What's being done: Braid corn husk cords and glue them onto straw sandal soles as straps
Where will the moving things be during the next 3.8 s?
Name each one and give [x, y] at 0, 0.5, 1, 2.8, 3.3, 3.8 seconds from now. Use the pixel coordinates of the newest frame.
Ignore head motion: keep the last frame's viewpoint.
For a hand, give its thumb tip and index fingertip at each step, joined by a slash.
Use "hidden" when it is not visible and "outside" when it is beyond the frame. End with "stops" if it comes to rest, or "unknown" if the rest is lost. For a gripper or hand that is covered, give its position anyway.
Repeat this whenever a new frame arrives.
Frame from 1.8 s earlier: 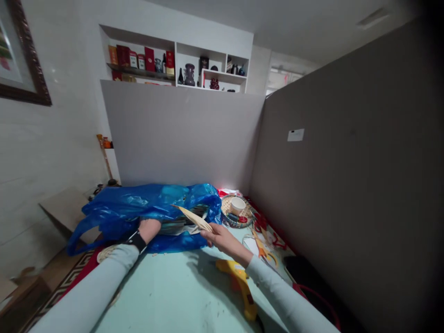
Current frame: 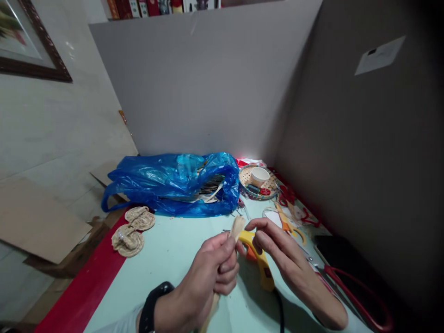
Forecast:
pale dried corn husk: [225, 259] [208, 259] [209, 255] [235, 248] [238, 257] [217, 263]
left hand: [237, 236]/[241, 251] [212, 222]/[216, 224] [213, 224]/[216, 224] unknown
right hand: [255, 232]/[247, 233] [263, 218]/[259, 214] [278, 212]/[275, 215] [243, 252]/[235, 232] [247, 264]/[241, 235] [286, 212]/[276, 216]

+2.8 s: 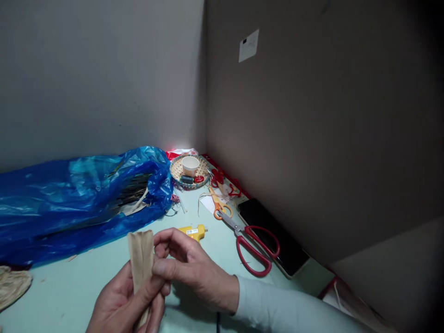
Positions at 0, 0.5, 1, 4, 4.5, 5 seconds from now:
pale dried corn husk: [142, 273] [143, 285] [120, 307] hidden [185, 272] [135, 305]
yellow hot glue gun: [193, 233] [193, 233] [193, 233] hidden [214, 233] [214, 239]
right hand: [147, 276]/[149, 247] [146, 295]/[151, 250] [199, 201]/[194, 207] unknown

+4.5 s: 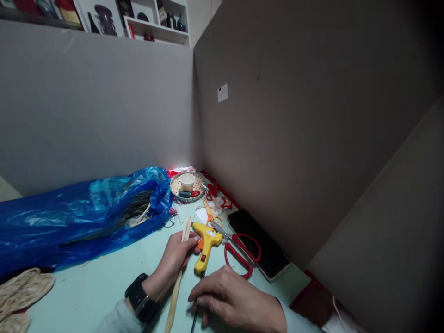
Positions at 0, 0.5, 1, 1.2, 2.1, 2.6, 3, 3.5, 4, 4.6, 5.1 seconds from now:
pale dried corn husk: [178, 276] [134, 288] [132, 272] [134, 271] [125, 279] [134, 278] [134, 253] [150, 243] [152, 226] [145, 258] [151, 251]
yellow hot glue gun: [206, 241] [196, 238] stops
left hand: [199, 232]/[199, 231] [156, 252]/[163, 269] [144, 238]/[145, 242] [143, 235]/[148, 238] [144, 235]/[147, 244] [154, 249]/[156, 248] [141, 237]/[143, 229] [157, 251]/[155, 256] [132, 250]/[113, 273] [152, 250]/[152, 262] [154, 251]/[156, 259]
right hand: [203, 303]/[184, 312] [161, 242]/[160, 241] [146, 236]/[151, 238] [152, 234]/[154, 236] [143, 240]/[147, 225] [162, 227]/[156, 230] [171, 211]/[171, 217] [179, 200]/[179, 208] [187, 190]/[189, 195] [154, 246]/[149, 251] [149, 244]/[158, 247]

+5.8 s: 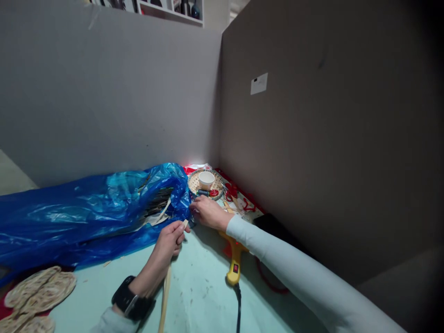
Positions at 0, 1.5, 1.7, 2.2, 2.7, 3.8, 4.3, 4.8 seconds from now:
pale dried corn husk: [167, 277] [175, 277] [176, 280] [177, 288] [177, 291] [164, 306] [182, 281] [186, 297]
pink binder clip: [193, 209] [195, 220] [198, 219] [203, 216] [204, 216] [201, 224] [202, 222] [171, 222]
left hand: [190, 223]/[191, 221] [196, 219]/[193, 232] [196, 219]/[195, 231] [198, 221]/[200, 234] [198, 225]/[195, 242] [202, 229]/[196, 247] [202, 231]/[206, 243] [176, 234]/[178, 229]
right hand: [189, 215]/[189, 208] [195, 223]/[193, 220] [197, 220]/[196, 221] [207, 213]/[204, 215] [209, 213]/[205, 217] [205, 221]/[204, 230] [204, 215]/[199, 201] [179, 255]/[184, 253]

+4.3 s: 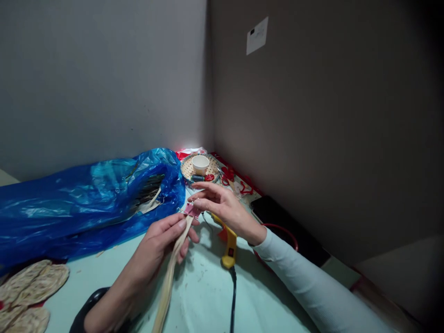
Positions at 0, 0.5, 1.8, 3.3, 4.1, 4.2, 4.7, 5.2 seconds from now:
pale dried corn husk: [170, 273] [175, 289] [174, 277] [185, 270] [176, 273] [180, 263] [158, 244] [175, 284]
pink binder clip: [191, 210] [156, 212] [142, 208] [158, 213] [166, 211] [165, 208] [129, 225] [158, 211]
left hand: [192, 219]/[197, 231] [163, 224]/[165, 218] [162, 232]/[162, 212] [180, 245]/[182, 234] [173, 242]/[171, 240] [172, 240]/[170, 239] [159, 242]/[164, 225] [177, 250]/[178, 235]
right hand: [193, 202]/[189, 188] [165, 246]/[171, 244] [163, 259]/[174, 254] [174, 246]/[185, 244] [171, 243]/[178, 236] [173, 242]/[175, 234] [164, 277]/[153, 259] [172, 256]/[172, 251]

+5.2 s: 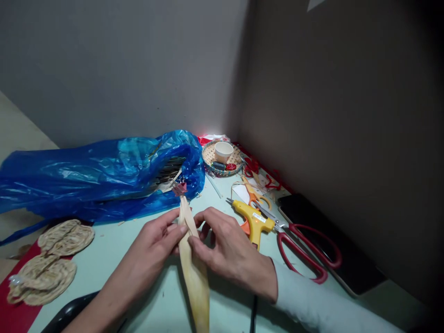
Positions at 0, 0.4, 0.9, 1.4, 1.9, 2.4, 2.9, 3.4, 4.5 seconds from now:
pale dried corn husk: [194, 266] [202, 264] [192, 268] [196, 267] [193, 267] [195, 269] [197, 272] [198, 272] [180, 259]
pink binder clip: [180, 189] [169, 189] [186, 191] [184, 186] [190, 186] [186, 190] [180, 192] [183, 189] [175, 202]
left hand: [199, 232]/[198, 217] [195, 236]/[183, 234] [193, 232]/[189, 231] [201, 233]/[191, 238] [199, 231]/[188, 240] [197, 233]/[194, 238] [201, 237]/[202, 235] [198, 237]/[204, 236] [188, 215]/[185, 220]
right hand: [191, 237]/[191, 233] [195, 225]/[193, 238] [193, 238]/[198, 235] [187, 234]/[198, 229] [194, 234]/[198, 230] [196, 238]/[200, 232] [198, 241]/[202, 232] [198, 243]/[201, 232] [195, 221]/[200, 234]

